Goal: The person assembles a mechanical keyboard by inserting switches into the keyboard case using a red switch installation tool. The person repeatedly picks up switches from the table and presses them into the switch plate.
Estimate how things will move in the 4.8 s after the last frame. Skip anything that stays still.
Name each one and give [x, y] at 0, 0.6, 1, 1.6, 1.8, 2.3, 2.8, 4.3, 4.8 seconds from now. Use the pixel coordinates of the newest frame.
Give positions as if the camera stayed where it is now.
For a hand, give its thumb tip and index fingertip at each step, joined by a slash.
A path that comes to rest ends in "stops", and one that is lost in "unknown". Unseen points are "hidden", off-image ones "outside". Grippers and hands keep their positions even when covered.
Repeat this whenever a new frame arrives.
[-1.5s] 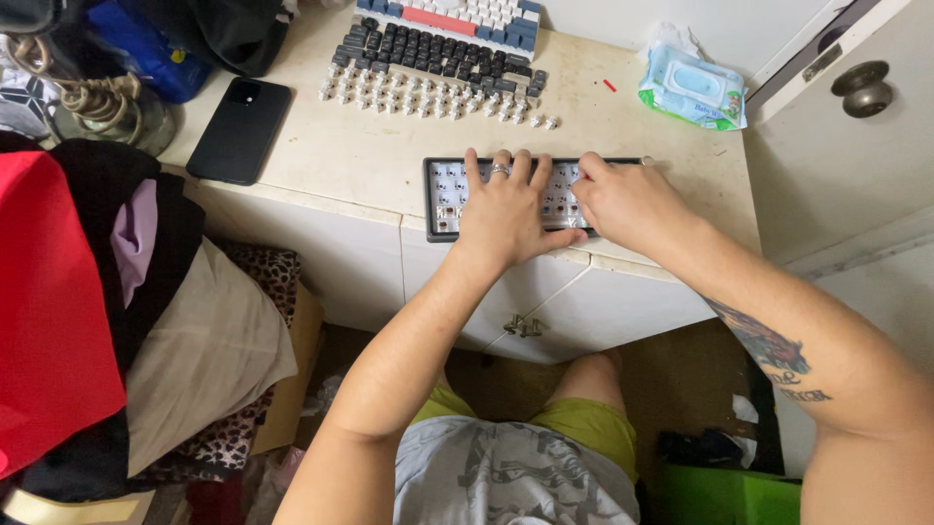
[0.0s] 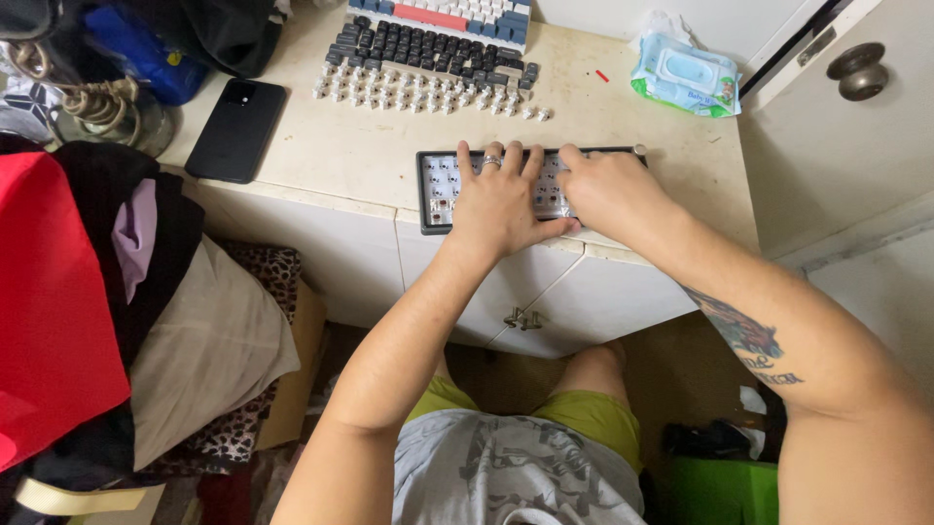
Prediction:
left hand: [576, 233]/[532, 145] [575, 234]/[531, 147] [573, 234]/[531, 146] [573, 233]/[531, 147] [574, 231]/[532, 144] [574, 231]/[531, 145] [573, 232]/[532, 145] [482, 139]/[479, 125] [456, 115]/[446, 113]
right hand: [576, 201]/[580, 190] [579, 200]/[582, 189] [577, 191]/[580, 187] [578, 188]/[582, 188] [579, 189]/[582, 188] [577, 188]/[577, 185] [578, 189]/[581, 185] [496, 138]/[494, 127] [512, 131]/[515, 127]

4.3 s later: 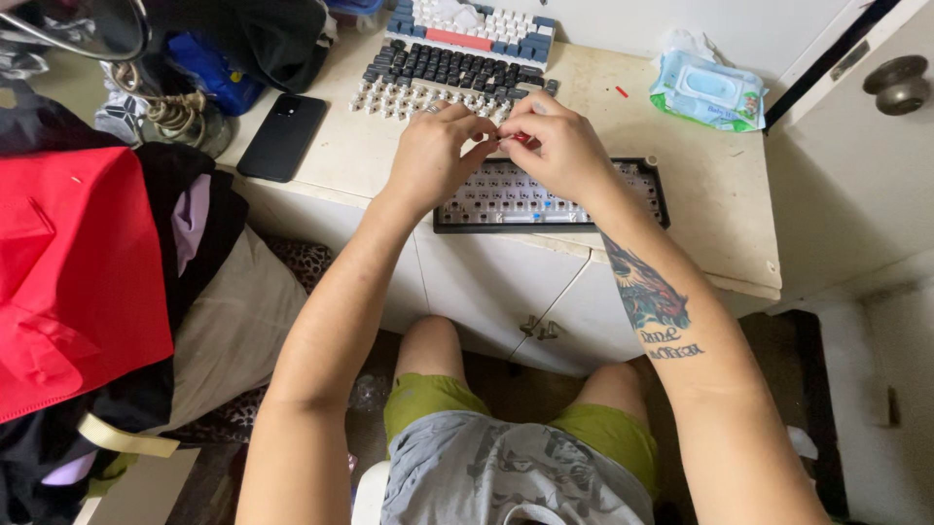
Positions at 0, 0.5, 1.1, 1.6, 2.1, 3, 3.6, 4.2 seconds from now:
red switch puller tool: [518, 137] [531, 139] [532, 145] [531, 145] [538, 133] [600, 184] [594, 178] hidden
left hand: [493, 146]/[490, 134] [477, 129]/[469, 127] [476, 121]/[471, 124] [461, 126]/[457, 122] [478, 122]/[471, 104] [602, 270]/[582, 208] [596, 240]/[566, 170] [593, 229]/[548, 144]
right hand: [504, 145]/[503, 136] [524, 141]/[527, 137] [521, 145]/[525, 143] [518, 146]/[524, 143] [526, 134]/[531, 133] [595, 191]/[596, 185] [598, 189]/[599, 180] [612, 194]/[612, 187]

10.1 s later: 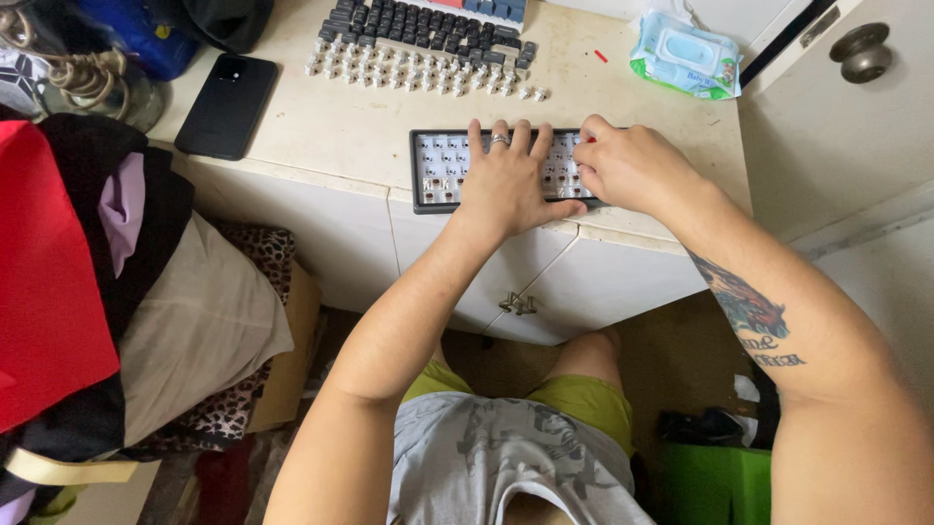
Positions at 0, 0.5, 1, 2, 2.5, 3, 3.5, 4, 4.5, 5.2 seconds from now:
red switch puller tool: hidden hidden [592, 130] [541, 96] [544, 101] [551, 91] [593, 94] [602, 165] [590, 157] [592, 159]
small white keyboard switch: hidden hidden [566, 128] [464, 77] hidden hidden hidden hidden hidden hidden
left hand: [581, 217]/[540, 121] [582, 217]/[539, 119] [553, 158]/[546, 119] [471, 76]/[467, 74] [474, 82]/[465, 87] [505, 133]/[499, 116] [569, 205]/[538, 127] [596, 208]/[540, 112] stops
right hand: [587, 168]/[590, 164] [587, 164]/[590, 159] [575, 134]/[573, 121] [525, 91]/[525, 84] [528, 99]/[532, 92] [536, 87]/[540, 81] [576, 92]/[576, 84] [601, 168]/[599, 161] stops

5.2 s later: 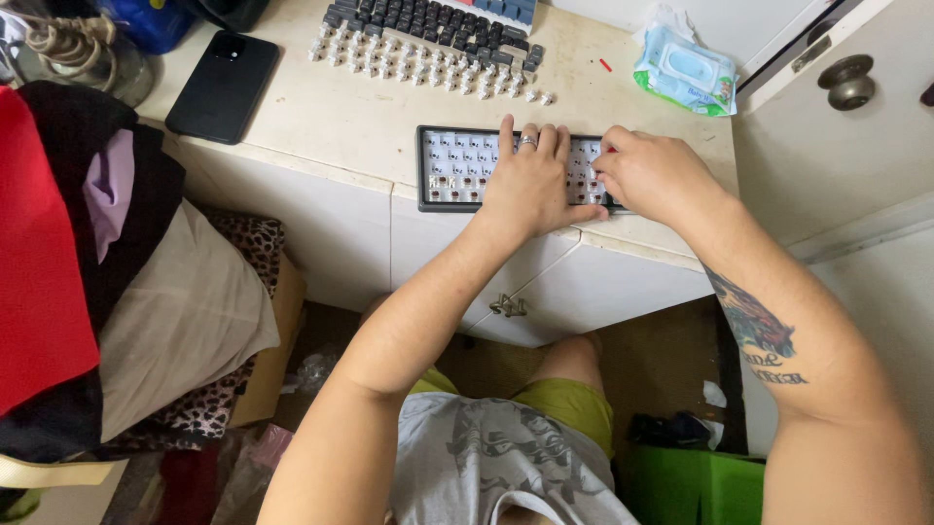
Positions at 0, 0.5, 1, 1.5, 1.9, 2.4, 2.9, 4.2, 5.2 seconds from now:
red switch puller tool: [600, 174] hidden hidden hidden [606, 154] [606, 163] [606, 172] hidden hidden

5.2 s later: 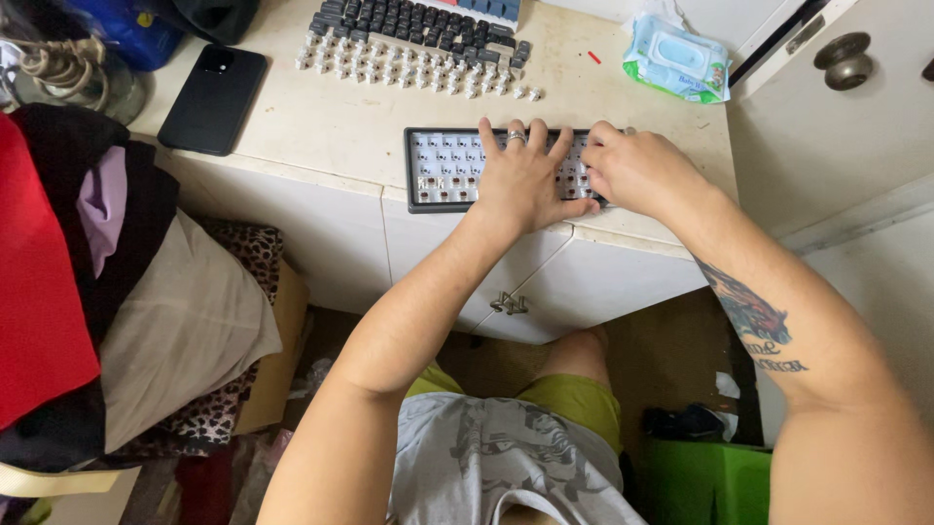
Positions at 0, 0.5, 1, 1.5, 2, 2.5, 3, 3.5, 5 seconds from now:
red switch puller tool: hidden hidden hidden hidden hidden hidden hidden [604, 140] [550, 109]
small white keyboard switch: hidden hidden hidden hidden hidden hidden [608, 127] [580, 141] hidden
left hand: [594, 214]/[563, 126] [593, 211]/[562, 126] [591, 211]/[563, 126] [590, 211]/[563, 127] [591, 211]/[564, 127] [592, 214]/[562, 128] [594, 215]/[563, 128] [564, 160]/[560, 125] [482, 91]/[472, 93]
right hand: [594, 174]/[597, 167] [593, 173]/[598, 167] [591, 175]/[596, 166] [591, 175]/[595, 167] [590, 173]/[596, 169] [592, 173]/[598, 169] [617, 132]/[619, 128] [587, 146]/[591, 134] [535, 111]/[542, 108]

